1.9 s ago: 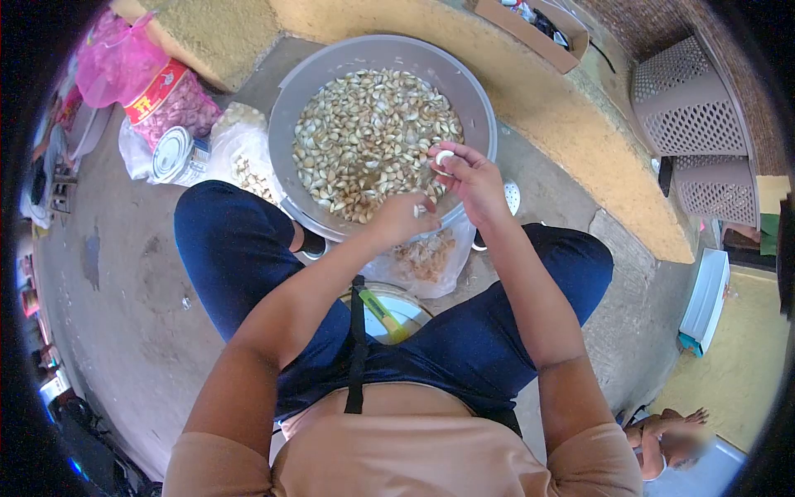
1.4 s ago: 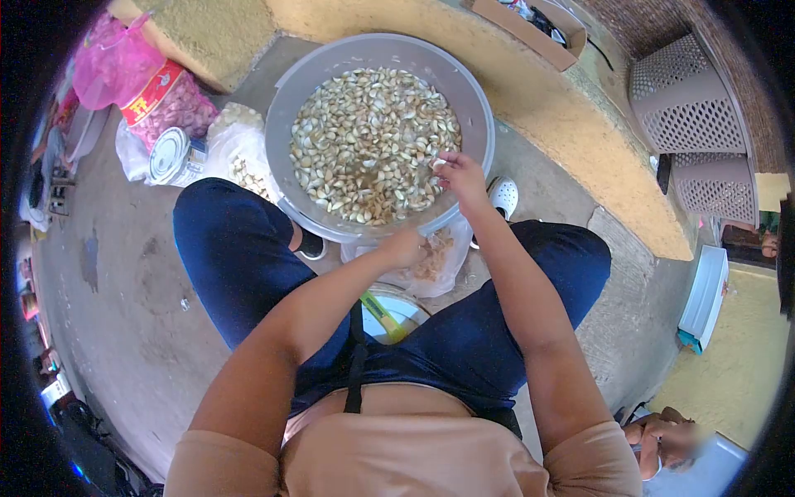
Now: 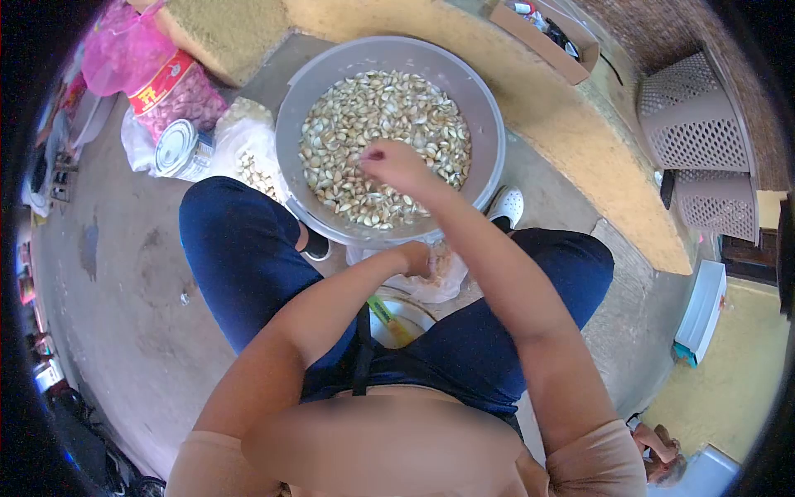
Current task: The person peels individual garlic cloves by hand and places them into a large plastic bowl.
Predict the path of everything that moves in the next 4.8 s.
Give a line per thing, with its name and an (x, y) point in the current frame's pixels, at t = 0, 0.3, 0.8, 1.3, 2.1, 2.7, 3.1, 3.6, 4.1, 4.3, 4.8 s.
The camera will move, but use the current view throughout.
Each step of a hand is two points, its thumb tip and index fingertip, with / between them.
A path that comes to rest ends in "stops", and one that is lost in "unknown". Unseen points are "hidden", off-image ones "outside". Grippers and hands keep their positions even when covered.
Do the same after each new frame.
garlic clove: hidden hidden (448, 244) (449, 197) (437, 194) (443, 186) (442, 187) (439, 182) (446, 178) (443, 176) (448, 182)
left hand: (420, 275)/(426, 269) (436, 278)/(434, 279) (462, 258)/(464, 213) (456, 206)/(454, 200) (440, 205)/(437, 189) (441, 189)/(442, 177) (443, 187)/(448, 181) (435, 184)/(444, 176) (441, 182)/(445, 176) (439, 181)/(439, 175) (448, 185)/(446, 177)
right hand: (363, 168)/(365, 162) (452, 187)/(449, 184) (454, 242)/(451, 236) (462, 200)/(461, 187) (451, 200)/(456, 197) (456, 197)/(458, 199) (467, 185)/(464, 187) (464, 184)/(461, 185) (475, 175)/(467, 177) (467, 174)/(456, 164) (461, 174)/(455, 173)

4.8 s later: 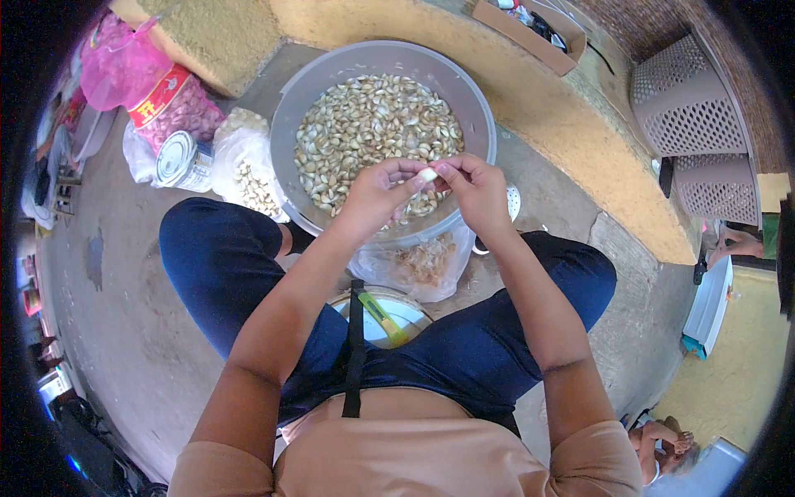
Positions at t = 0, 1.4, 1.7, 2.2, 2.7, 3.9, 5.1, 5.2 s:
left hand: (426, 179)/(426, 171) (428, 192)/(423, 187) (432, 201)/(426, 182) (423, 189)/(418, 184) (419, 193)/(417, 176) (220, 154)/(216, 141) (383, 146)/(397, 165) (390, 147)/(398, 160)
right hand: (439, 167)/(435, 167) (436, 189)/(436, 187) (435, 180)/(432, 183) (435, 174)/(434, 174) (441, 169)/(432, 171) (435, 227)/(430, 216) (396, 206)/(397, 187) (399, 206)/(402, 191)

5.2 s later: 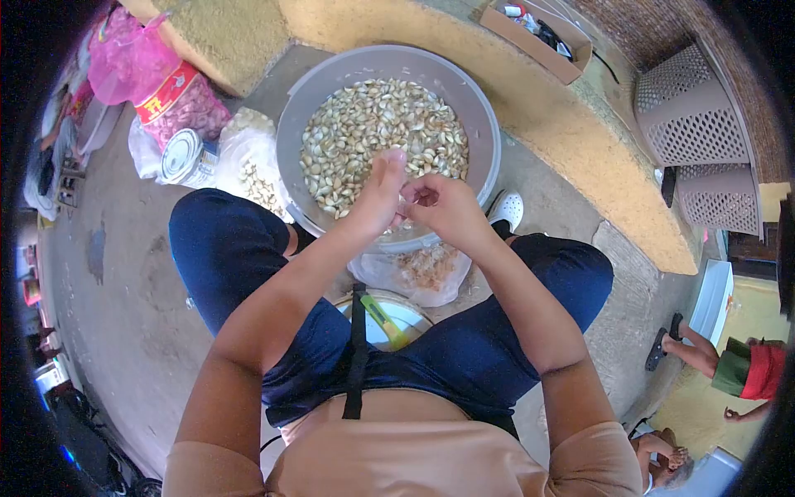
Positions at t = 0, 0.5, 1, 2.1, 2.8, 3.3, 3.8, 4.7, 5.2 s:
green-handled knife: (384, 321) (384, 321) (384, 321) (378, 281) (435, 182) (442, 189) (440, 195) (423, 216) (490, 243)
garlic clove: (404, 204) (417, 177) (426, 168) (384, 127) (416, 182) (423, 184) (423, 185) (379, 135) hidden
left hand: (396, 151)/(404, 165) (413, 166)/(414, 161) (415, 173)/(416, 163) (373, 123)/(388, 119) (403, 171)/(413, 169) (410, 173)/(417, 175) (411, 175)/(420, 176) (367, 132)/(377, 139) (227, 125)/(219, 120)
right hand: (404, 210)/(407, 195) (426, 181)/(425, 174) (440, 165)/(431, 160) (374, 276)/(379, 260) (412, 207)/(434, 184) (411, 214)/(439, 193) (411, 212)/(432, 200) (412, 232)/(436, 216) (447, 265)/(452, 260)

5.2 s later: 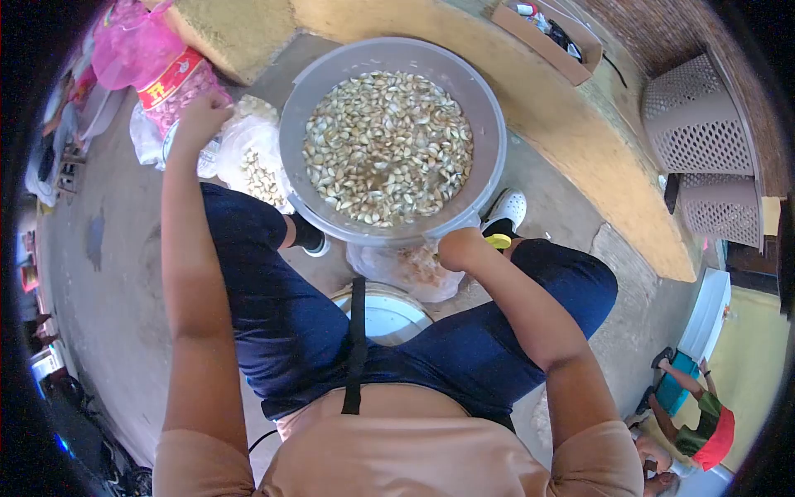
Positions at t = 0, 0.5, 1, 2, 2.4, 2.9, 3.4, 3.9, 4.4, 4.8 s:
green-handled knife: (494, 241) (492, 234) (458, 261) (380, 321) stops
garlic clove: hidden hidden (304, 111) (426, 165) (433, 167) (435, 169) (427, 159) (434, 173) (442, 170) (447, 170)
left hand: (231, 111)/(223, 105) (211, 138)/(203, 131) (306, 104)/(313, 87) (427, 167)/(425, 150) (438, 169)/(430, 153) (437, 173)/(432, 171) (433, 163)/(423, 160) (437, 178)/(426, 172) (436, 163)/(441, 172) (434, 157)/(446, 164)
right hand: (449, 261)/(454, 257) (437, 265)/(452, 254) (380, 314)/(380, 310) (430, 184)/(432, 183) (442, 181)/(442, 177) (449, 184)/(456, 193) (441, 178)/(445, 178) (447, 182)/(455, 187) (448, 174)/(453, 180) (458, 170)/(461, 178)

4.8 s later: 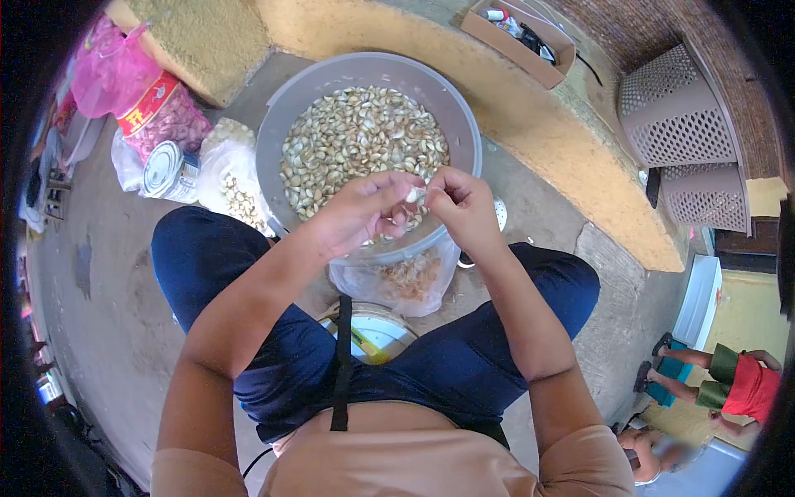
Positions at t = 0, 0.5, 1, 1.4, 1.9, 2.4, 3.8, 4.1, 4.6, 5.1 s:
garlic clove: (415, 195) (412, 192) (400, 188) (403, 192) (403, 196) (399, 193) (400, 210) (404, 205) (403, 198) (401, 206)
left hand: (400, 183)/(414, 188) (405, 191)/(414, 182) (397, 199)/(400, 180) (400, 204)/(401, 187) (400, 207)/(400, 192) (394, 204)/(390, 190) (393, 221)/(389, 207) (393, 215)/(388, 202) (392, 202)/(389, 190) (395, 208)/(396, 198)
right hand: (427, 194)/(430, 201) (429, 191)/(431, 199) (411, 192)/(414, 192) (414, 197)/(416, 203) (415, 201)/(414, 206) (406, 203)/(414, 200) (407, 216)/(414, 228) (413, 209)/(419, 226) (422, 193)/(428, 209) (415, 207)/(424, 219)

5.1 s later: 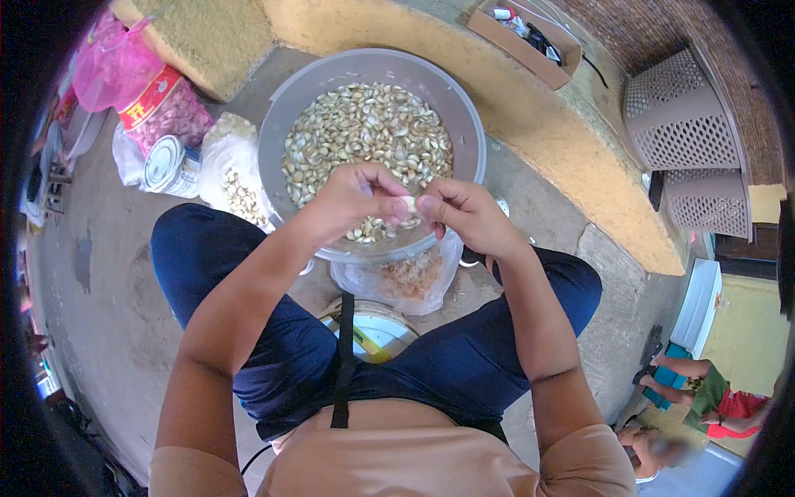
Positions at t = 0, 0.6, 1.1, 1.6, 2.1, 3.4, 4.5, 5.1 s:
garlic clove: (407, 205) (407, 194) (410, 185) (403, 178) (401, 189) (409, 190) stops
left hand: (401, 207)/(402, 197) (398, 202)/(395, 189) (401, 189)/(405, 174) (399, 179)/(401, 169) (404, 190)/(410, 176) (404, 202)/(410, 183) stops
right hand: (421, 206)/(430, 219) (420, 198)/(424, 195) (424, 191)/(422, 191) (415, 196)/(414, 181) (415, 203)/(416, 195) (419, 203)/(422, 197) (420, 196)/(424, 191) (423, 190)/(424, 178)

